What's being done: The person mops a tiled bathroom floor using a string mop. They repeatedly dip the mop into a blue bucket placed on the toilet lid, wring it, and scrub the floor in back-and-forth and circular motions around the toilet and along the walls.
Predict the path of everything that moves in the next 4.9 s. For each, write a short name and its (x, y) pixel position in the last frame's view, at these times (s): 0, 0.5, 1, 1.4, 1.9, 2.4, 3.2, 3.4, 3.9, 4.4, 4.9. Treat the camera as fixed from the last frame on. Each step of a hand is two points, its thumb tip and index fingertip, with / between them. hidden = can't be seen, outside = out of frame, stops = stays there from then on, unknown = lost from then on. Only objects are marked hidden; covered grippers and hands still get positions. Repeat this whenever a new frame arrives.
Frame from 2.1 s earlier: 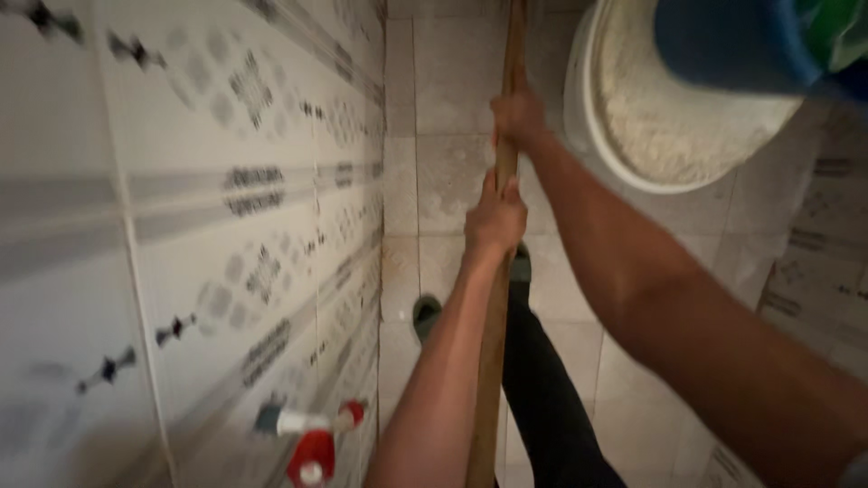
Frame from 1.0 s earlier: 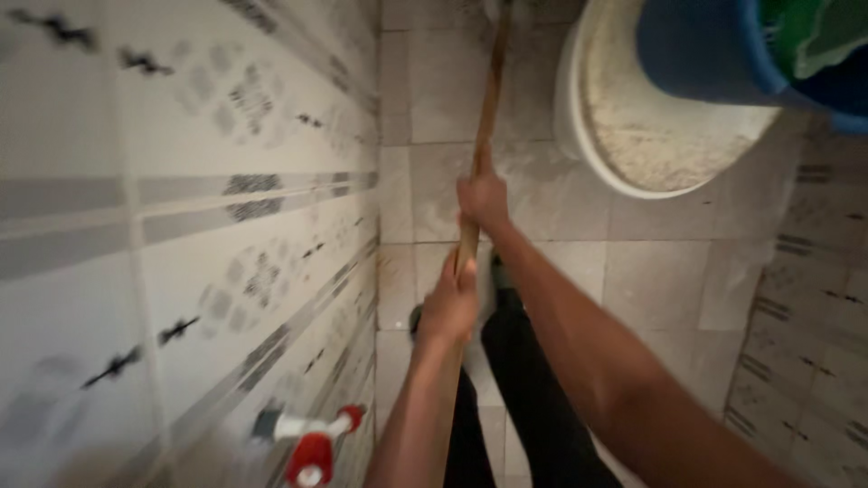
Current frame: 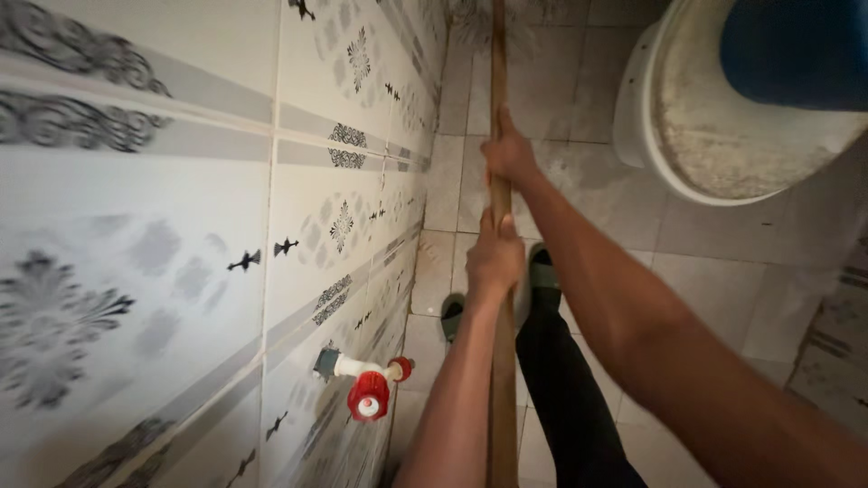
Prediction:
string mop with wooden handle: (500, 192) (471, 161) (490, 173) (473, 139) (488, 156) (484, 172) (493, 210) (511, 161) (520, 187) (532, 150) (490, 156)
left hand: (508, 220)/(490, 211) (475, 269)/(460, 260) (493, 197)/(479, 188) (478, 232)/(470, 227) (494, 177)/(493, 190) (492, 196)/(483, 192) (498, 240)/(500, 232) (517, 183)/(515, 177) (527, 213)/(523, 204) (544, 166)/(534, 161) (489, 260)/(483, 253)
right hand: (489, 150)/(509, 111) (455, 198)/(479, 154) (473, 127)/(495, 87) (453, 175)/(477, 134) (474, 113)/(489, 85) (469, 131)/(493, 91) (483, 162)/(507, 132) (501, 115)/(518, 101) (504, 142)/(522, 104) (513, 108)/(533, 64) (471, 189)/(494, 147)

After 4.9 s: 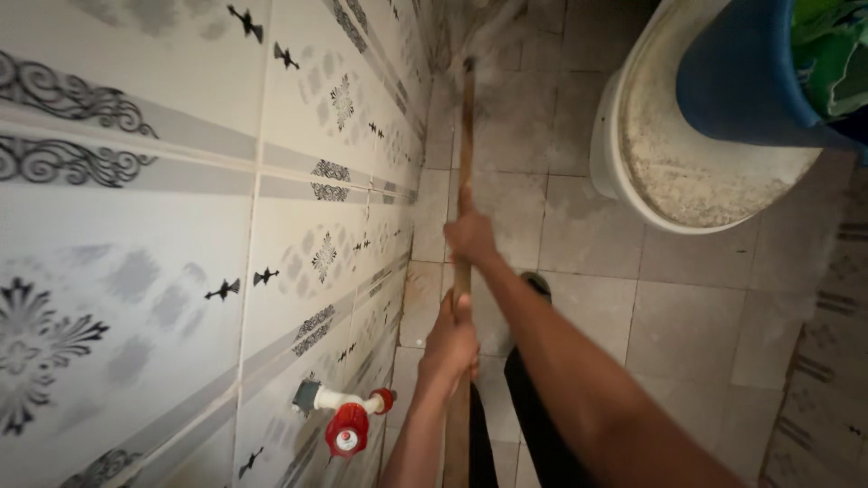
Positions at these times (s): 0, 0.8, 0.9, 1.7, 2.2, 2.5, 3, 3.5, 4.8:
string mop with wooden handle: (465, 197) (454, 234) (445, 204) (468, 259) (453, 262) (464, 259) (441, 279) (464, 246) (482, 320)
left hand: (464, 296)/(460, 288) (458, 260)/(458, 258) (447, 301)/(442, 295) (472, 288)/(463, 281) (462, 366)/(451, 348) (468, 290)/(459, 283) (450, 426)/(438, 408) (474, 275)/(461, 260) (485, 365)/(467, 344)
right hand: (450, 227)/(471, 187) (443, 197)/(460, 165) (432, 229)/(450, 191) (447, 216)/(461, 183) (440, 283)/(460, 239) (449, 213)/(464, 183) (438, 328)/(456, 284) (442, 190)/(462, 179) (475, 253)/(495, 229)

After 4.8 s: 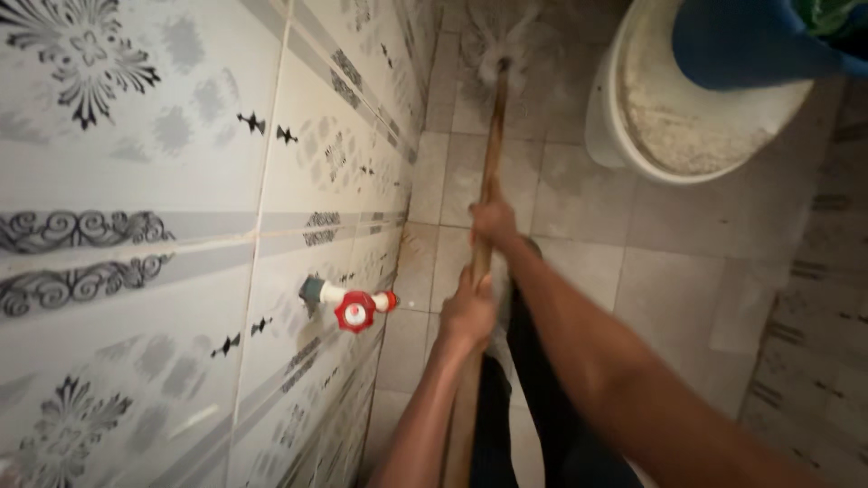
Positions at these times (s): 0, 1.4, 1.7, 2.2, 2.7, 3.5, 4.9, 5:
string mop with wooden handle: (483, 251) (459, 233) (457, 239) (485, 235) (506, 242) (630, 292) outside outside
left hand: (487, 278)/(469, 265) (452, 361)/(437, 349) (448, 367)/(439, 358) (491, 259)/(488, 257) (511, 297)/(521, 293) (544, 173)/(582, 188) outside outside
right hand: (478, 193)/(498, 172) (440, 275)/(465, 236) (438, 290)/(455, 263) (467, 195)/(478, 174) (502, 257)/(512, 228) (704, 301)/(638, 281) unknown

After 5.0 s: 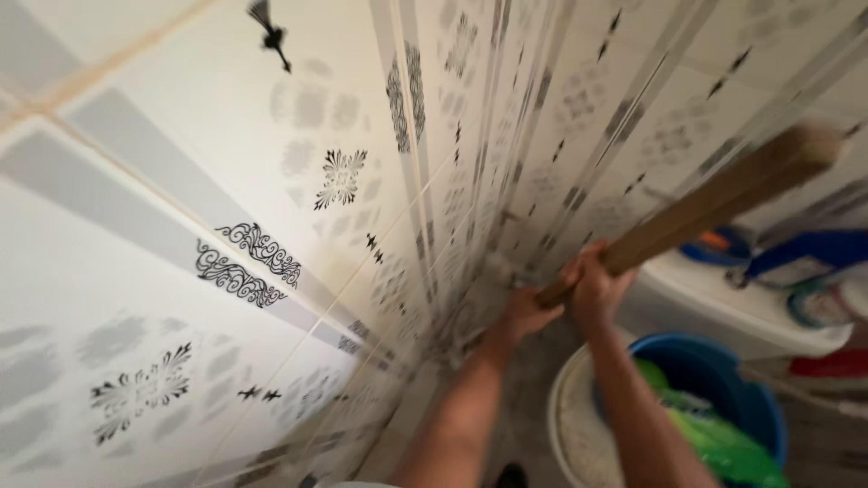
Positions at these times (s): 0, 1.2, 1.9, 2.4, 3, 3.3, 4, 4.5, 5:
string mop with wooden handle: (559, 290) (580, 353) (529, 317) (526, 316) (554, 335) (572, 323) (609, 341) (640, 355) (578, 361)
left hand: (557, 313)/(548, 308) (558, 374)/(548, 376) (522, 328)/(515, 323) (516, 330)/(510, 332) (551, 351)/(545, 353) (578, 330)/(573, 329) (595, 356)/(589, 356) (625, 367)/(618, 364) (553, 374)/(541, 361)
right hand: (587, 255)/(588, 255) (641, 312)/(652, 339) (558, 287)/(565, 305) (553, 279)/(562, 297) (579, 286)/(586, 297) (595, 295)/(599, 310) (661, 298)/(669, 314) (712, 337)/(712, 350) (666, 330)/(672, 357)

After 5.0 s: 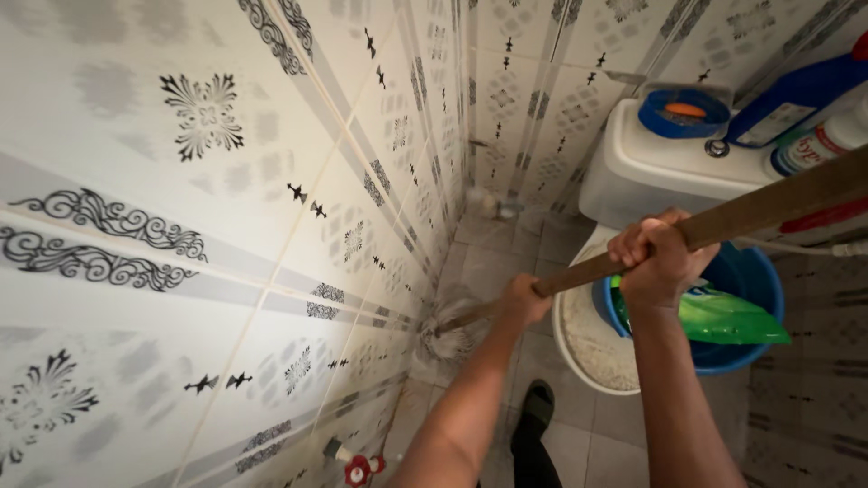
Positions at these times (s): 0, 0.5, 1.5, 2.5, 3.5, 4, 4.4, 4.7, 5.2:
string mop with wooden handle: (570, 278) (649, 294) (568, 350) (561, 358) (628, 460) (642, 472) outside outside outside
left hand: (550, 297)/(537, 287) (624, 312)/(614, 309) (546, 354)/(537, 351) (548, 369)/(528, 367) (597, 448)/(591, 439) (606, 456)/(598, 447) outside (586, 468)/(575, 455) outside
right hand: (652, 223)/(661, 251) (764, 246)/(771, 276) (652, 339)/(653, 368) (631, 338)/(638, 365) outside outside outside outside outside

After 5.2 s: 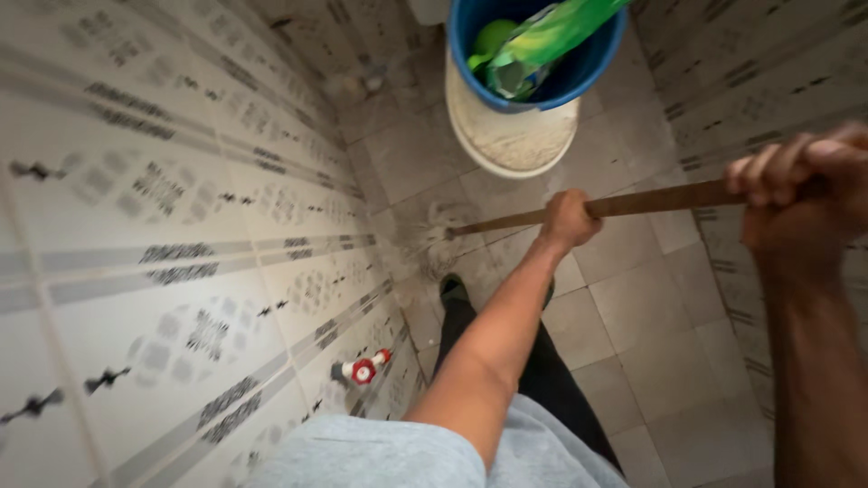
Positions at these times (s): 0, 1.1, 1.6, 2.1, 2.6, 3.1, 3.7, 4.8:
string mop with wooden handle: (624, 205) (620, 208) (670, 197) (547, 220) (699, 190) (642, 211) (669, 217) (569, 226)
left hand: (598, 214)/(592, 216) (596, 220)/(589, 221) (653, 211)/(642, 207) (517, 233)/(515, 228) (681, 196)/(665, 202) (614, 225)/(600, 222) (628, 229)/(620, 227) (539, 241)/(534, 236)
right hand: (820, 143)/(794, 201) (826, 145)/(794, 199) outside/(861, 203) (674, 197)/(666, 228) outside (861, 180)/(830, 222) outside (711, 188)/(700, 228)

